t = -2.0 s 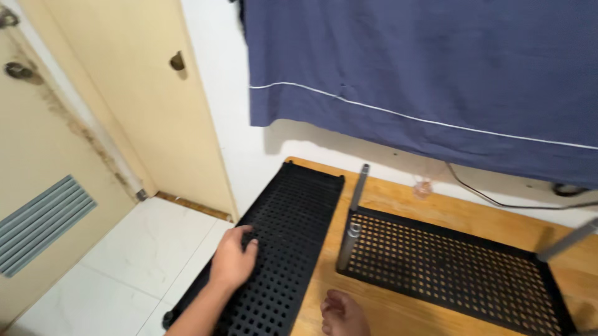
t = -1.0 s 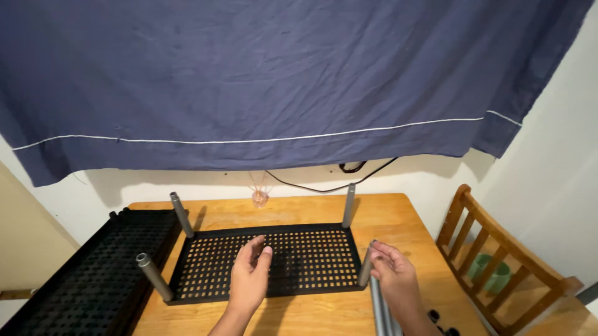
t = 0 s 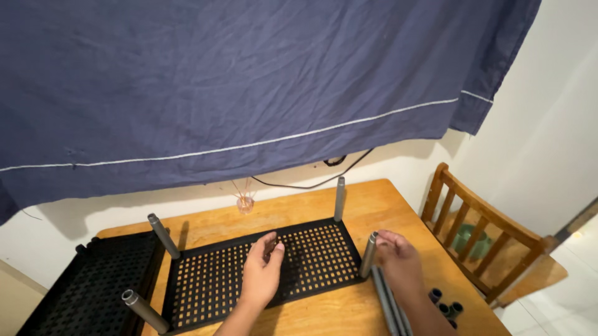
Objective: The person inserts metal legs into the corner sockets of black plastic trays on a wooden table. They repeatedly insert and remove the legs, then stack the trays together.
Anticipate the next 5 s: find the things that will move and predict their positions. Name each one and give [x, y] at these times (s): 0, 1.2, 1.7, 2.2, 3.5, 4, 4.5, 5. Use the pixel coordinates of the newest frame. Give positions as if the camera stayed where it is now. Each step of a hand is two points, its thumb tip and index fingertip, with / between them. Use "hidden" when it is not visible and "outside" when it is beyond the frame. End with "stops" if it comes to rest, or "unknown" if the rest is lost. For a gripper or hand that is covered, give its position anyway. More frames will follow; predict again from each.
left hand: [280, 247]/[275, 235] [311, 256]/[302, 245] [328, 309]/[312, 283] [335, 312]/[322, 283] [343, 325]/[322, 284] stops
right hand: [378, 241]/[378, 234] [395, 238]/[392, 232] [363, 245]/[373, 235] [355, 245]/[367, 248] [357, 237]/[367, 243] [360, 253]/[368, 254] [352, 250]/[366, 257] [354, 254]/[366, 257]

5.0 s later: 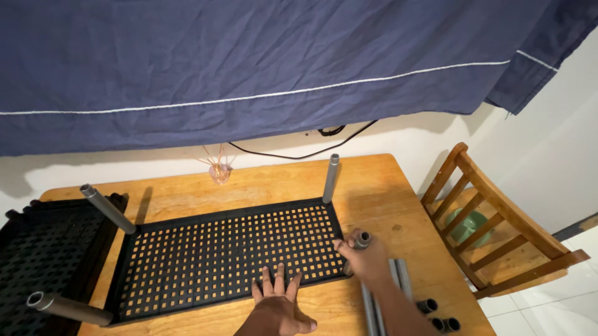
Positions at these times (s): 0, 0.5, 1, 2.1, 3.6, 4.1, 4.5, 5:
right hand: [338, 243]/[351, 247] [347, 228]/[354, 237] [340, 237]/[353, 243] [335, 230]/[356, 232] [341, 232]/[358, 229] [343, 240]/[351, 242] [334, 236]/[354, 234] [343, 244]/[352, 247]

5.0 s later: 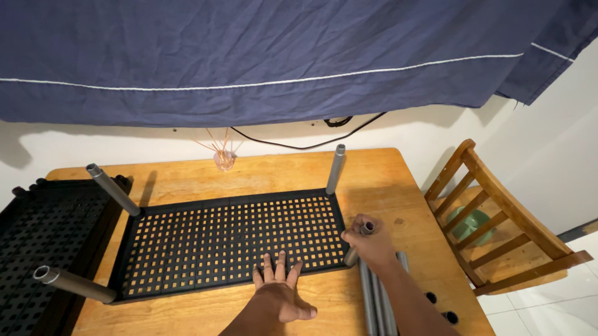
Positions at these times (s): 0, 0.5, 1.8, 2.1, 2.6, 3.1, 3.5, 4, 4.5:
left hand: [315, 317]/[298, 261] [315, 318]/[296, 260] [328, 302]/[317, 249] [328, 301]/[316, 249] [327, 302]/[318, 249] [326, 298]/[317, 248] [325, 291]/[318, 248] [324, 290]/[318, 249] [326, 298]/[315, 246]
right hand: [344, 234]/[354, 237] [345, 220]/[351, 234] [345, 233]/[358, 237] [341, 227]/[353, 238] [344, 232]/[357, 235] [347, 233]/[353, 238] [343, 232]/[352, 239] [344, 247]/[350, 246] [336, 228]/[357, 227]

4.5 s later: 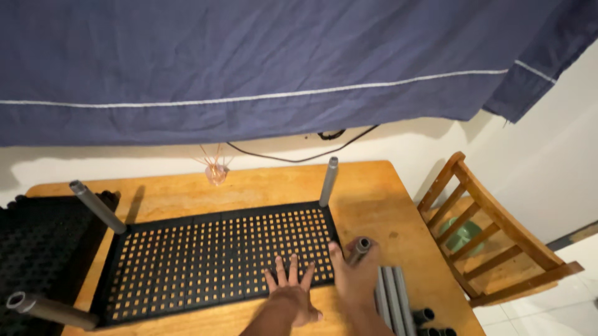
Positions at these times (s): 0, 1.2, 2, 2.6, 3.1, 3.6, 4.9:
right hand: [332, 245]/[353, 244] [341, 259]/[352, 255] [340, 259]/[347, 257] [346, 240]/[353, 245] [341, 247]/[351, 251] [341, 254]/[348, 251] [341, 241]/[351, 252]

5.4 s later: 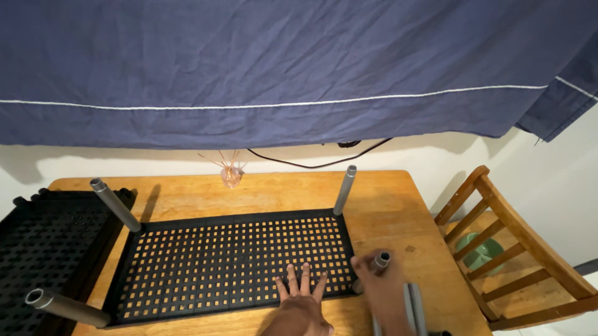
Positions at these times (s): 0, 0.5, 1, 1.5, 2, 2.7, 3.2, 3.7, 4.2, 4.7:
gray tubular leg: [372, 272] [371, 268] [374, 265] [374, 269] [369, 270] [369, 269] [375, 263] [404, 213] [372, 261] [327, 250]
left hand: [332, 334]/[324, 272] [332, 335]/[323, 272] [332, 335]/[322, 273] [333, 334]/[324, 271] [331, 333]/[322, 272] [328, 324]/[323, 273] [321, 311]/[323, 273] [328, 308]/[324, 270] [333, 303]/[313, 259] [272, 261]/[274, 247]
right hand: [356, 262]/[366, 264] [353, 263]/[361, 263] [357, 252]/[366, 262] [352, 261]/[362, 269] [350, 274]/[360, 269] [352, 278]/[359, 273] [355, 255]/[361, 262] [390, 221]/[395, 217] [387, 248]/[374, 251] [373, 245]/[366, 247]

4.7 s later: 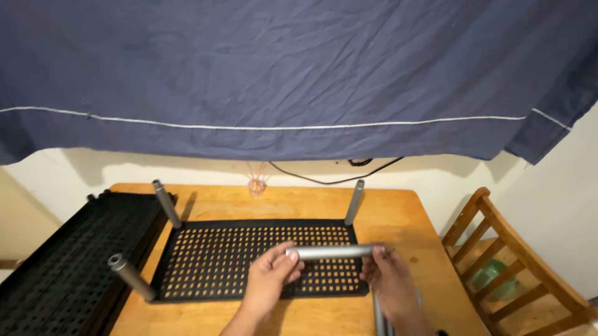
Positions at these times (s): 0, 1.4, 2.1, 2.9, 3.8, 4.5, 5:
gray tubular leg: [338, 252] [316, 257] [308, 265] [313, 280] [320, 290] [299, 271] [309, 271]
left hand: [291, 256]/[293, 247] [264, 256]/[267, 247] [305, 259]/[303, 242] [315, 297]/[313, 270] [318, 307]/[316, 279] [280, 282]/[278, 257] [266, 275]/[270, 259]
right hand: [378, 250]/[373, 252] [369, 259]/[356, 256] [323, 316]/[314, 304] [333, 300]/[339, 271] [317, 309]/[321, 282] [358, 275]/[348, 268] [368, 270]/[361, 261]

